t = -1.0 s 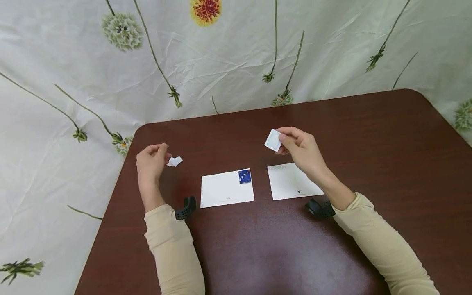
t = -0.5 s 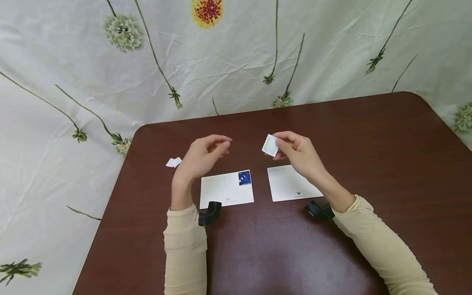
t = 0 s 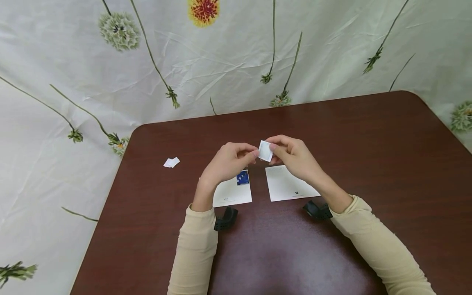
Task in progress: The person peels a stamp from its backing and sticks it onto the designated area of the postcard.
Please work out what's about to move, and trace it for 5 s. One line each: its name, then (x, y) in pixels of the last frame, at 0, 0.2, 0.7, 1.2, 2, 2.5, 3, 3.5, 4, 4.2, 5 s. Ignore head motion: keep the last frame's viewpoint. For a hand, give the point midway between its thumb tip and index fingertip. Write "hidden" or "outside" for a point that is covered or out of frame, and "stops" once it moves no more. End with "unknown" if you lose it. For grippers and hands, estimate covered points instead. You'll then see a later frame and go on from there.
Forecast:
blue postage stamp with white back: (266, 151) (266, 151) (270, 147) (267, 145) (266, 139) (271, 145) (269, 144) (274, 139) (296, 142) (306, 151) (310, 168)
left hand: (249, 154) (251, 156) (254, 152) (252, 142) (248, 139) (265, 157) (257, 142) (259, 139) (276, 174) (278, 191) unknown
right hand: (258, 146) (258, 146) (260, 145) (261, 145) (261, 140) (270, 130) (263, 137) (268, 137) (288, 140) (297, 148) (303, 162)

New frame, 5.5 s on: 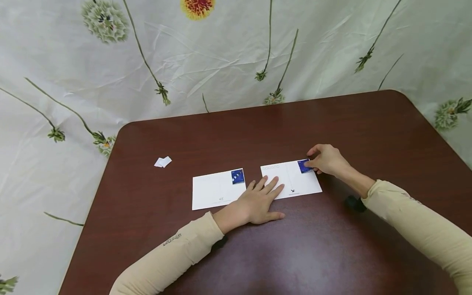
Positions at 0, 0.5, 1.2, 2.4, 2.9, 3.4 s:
right hand: (297, 160) (297, 160) (298, 160) (295, 155) (297, 156) (297, 149)

